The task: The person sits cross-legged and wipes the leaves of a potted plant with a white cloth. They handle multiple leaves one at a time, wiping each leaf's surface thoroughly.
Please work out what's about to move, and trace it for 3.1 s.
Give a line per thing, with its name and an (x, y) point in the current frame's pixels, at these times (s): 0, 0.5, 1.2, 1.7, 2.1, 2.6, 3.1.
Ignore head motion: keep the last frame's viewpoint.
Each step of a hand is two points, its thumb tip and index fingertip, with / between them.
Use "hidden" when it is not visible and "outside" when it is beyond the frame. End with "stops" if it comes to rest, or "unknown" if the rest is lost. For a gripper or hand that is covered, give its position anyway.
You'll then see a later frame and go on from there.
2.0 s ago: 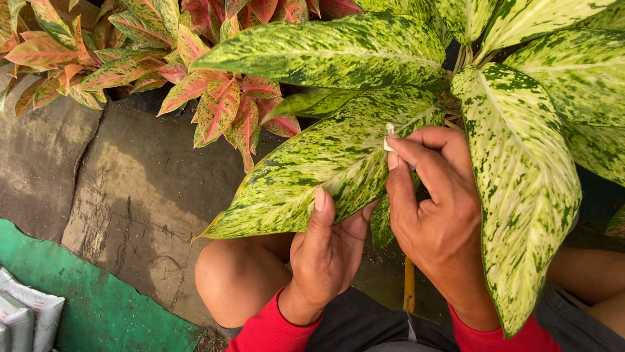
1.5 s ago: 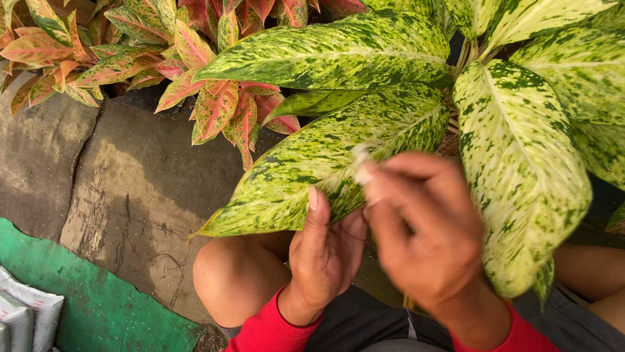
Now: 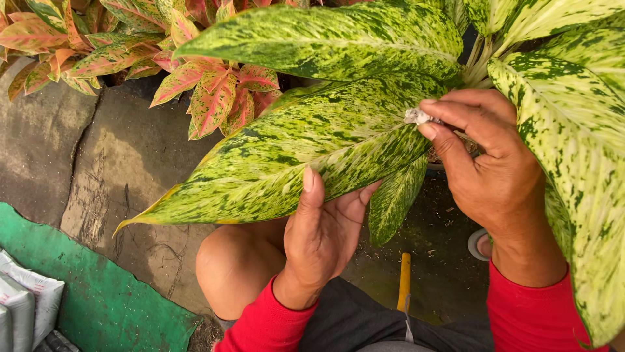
small crumpled white tissue wad: (417, 116) (396, 132) (341, 146) (290, 162) (245, 164) (139, 205) (10, 261)
left hand: (309, 174)/(342, 136) (308, 186)/(342, 146) (286, 195)/(320, 150) (255, 205)/(288, 156) (189, 243)/(246, 153) outside/(151, 152) outside/(39, 190)
right hand: (430, 128)/(430, 108) (411, 135)/(410, 124) (361, 145)/(362, 132) (313, 159)/(309, 146) (274, 163)/(259, 148) (184, 199)/(147, 192) (75, 249)/(4, 257)

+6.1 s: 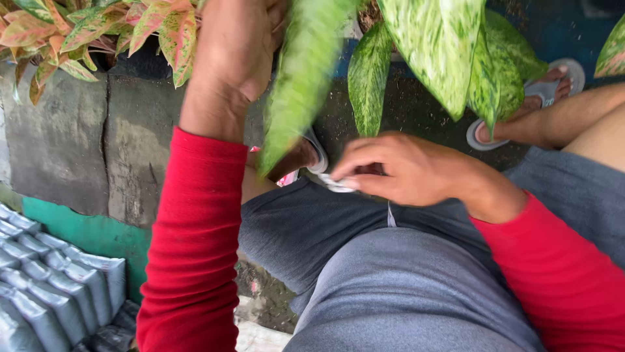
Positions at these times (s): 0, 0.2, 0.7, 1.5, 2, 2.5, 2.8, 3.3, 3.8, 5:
small crumpled white tissue wad: (337, 183) (369, 185) (370, 163) (340, 74) (265, 14) (336, 99) (320, 137) (261, 52) (272, 50) (288, 230)
right hand: (353, 187)/(333, 181) (381, 189)/(359, 185) (365, 177)/(365, 168) (367, 93)/(356, 78) (283, 47)/(273, 35) (356, 91)/(299, 38) (340, 135)/(275, 92) (280, 47)/(268, 38) (278, 61)/(271, 50) (294, 222)/(288, 212)

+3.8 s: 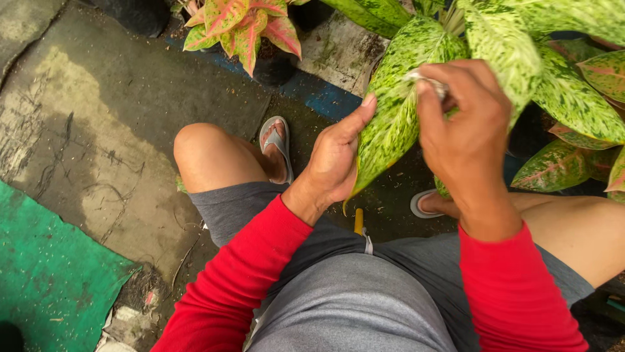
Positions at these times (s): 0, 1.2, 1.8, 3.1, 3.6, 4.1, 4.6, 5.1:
small crumpled white tissue wad: (418, 78) (311, 231) hidden hidden hidden hidden hidden hidden
larger white tissue: hidden hidden hidden (366, 222) (417, 215) (456, 238) outside outside
left hand: (364, 100)/(399, 97) (312, 238)/(314, 208) (211, 179)/(203, 183) (348, 224)/(354, 217) (378, 193)/(393, 176) (440, 250)/(446, 227) (496, 57)/(480, 63) (485, 92)/(478, 50)
right hand: (417, 88)/(417, 78) (321, 225)/(317, 214) (353, 239)/(352, 231) (397, 262)/(399, 205) (481, 244)/(481, 232) (465, 247)/(465, 222) outside outside

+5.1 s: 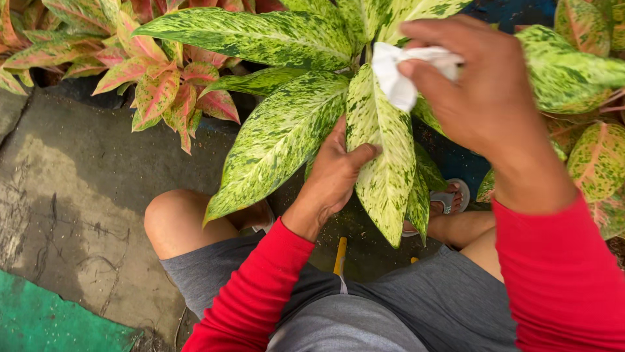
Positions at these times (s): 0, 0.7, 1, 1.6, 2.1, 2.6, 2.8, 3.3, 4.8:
larger white tissue: (400, 73) (372, 115) (385, 181) (346, 95) (354, 258) (400, 126) (389, 188) (360, 339) (379, 272)
potted plant with green and yellow speckled leaves: (361, 73) (361, 73) (361, 73) (361, 73) (361, 73) (361, 73) (361, 73) (361, 73) (380, 100)
left hand: (377, 151)/(370, 110) (305, 101)/(366, 89) (291, 104)/(361, 83) (300, 118)/(374, 111) (287, 111)/(368, 94) (327, 145)/(400, 122) (323, 145)/(409, 134) (313, 152)/(396, 131) (326, 173)/(316, 175)
right hand: (418, 72)/(419, 46) (382, 105)/(374, 103) (408, 171)/(391, 163) (364, 86)/(345, 91) (378, 241)/(355, 238) (424, 123)/(410, 111) (415, 184)/(392, 175) (381, 327)/(357, 321) (386, 274)/(385, 267)

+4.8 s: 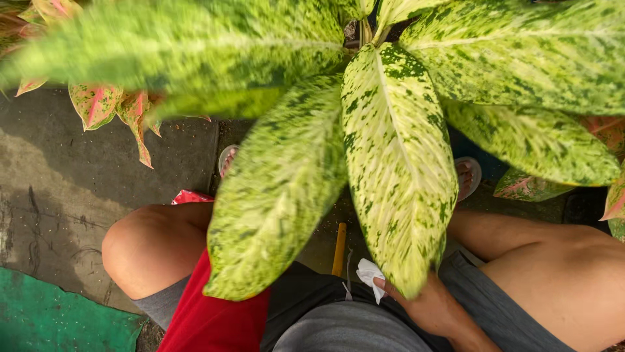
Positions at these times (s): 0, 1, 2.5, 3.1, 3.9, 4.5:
larger white tissue: (371, 278) outside (326, 135) (325, 123) (353, 109) (359, 126)
potted plant with green and yellow speckled leaves: (369, 59) (358, 89) stops
left hand: (309, 153)/(300, 154) (247, 157)/(265, 174) (333, 182)/(339, 128) (325, 184)/(335, 120) (321, 185)/(340, 131) (329, 170)/(336, 168)
right hand: (379, 281)/(378, 270) outside (348, 147)/(338, 132) (325, 144)/(315, 128) (369, 117)/(356, 98) (357, 140)/(348, 118)

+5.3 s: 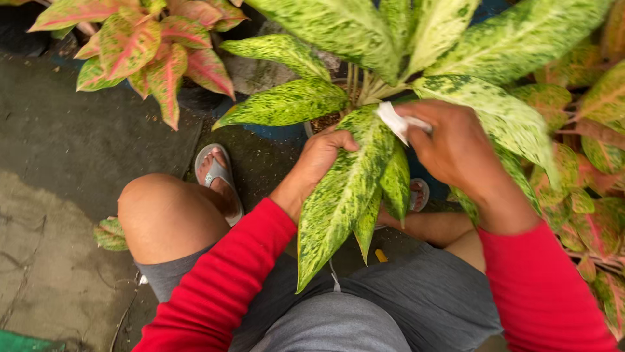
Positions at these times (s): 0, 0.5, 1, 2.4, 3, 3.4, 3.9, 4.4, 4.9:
larger white tissue: (395, 120) (393, 125) (370, 173) (363, 130) (390, 105) (373, 137) (363, 149) (400, 123) (397, 134)
left hand: (353, 145)/(360, 137) (350, 144)/(356, 145) (353, 142)/(358, 147) (366, 176)/(379, 138) (366, 178)/(379, 138) (377, 199)/(389, 151) (366, 200)/(378, 159) (357, 189)/(376, 149) (345, 153)/(375, 155)
right hand: (406, 134)/(393, 118) (405, 141)/(394, 129) (387, 179)/(374, 170) (374, 139)/(367, 127) (397, 120)/(389, 103) (387, 147)/(381, 131) (387, 154)/(380, 134) (405, 142)/(400, 123) (396, 156)/(393, 140)

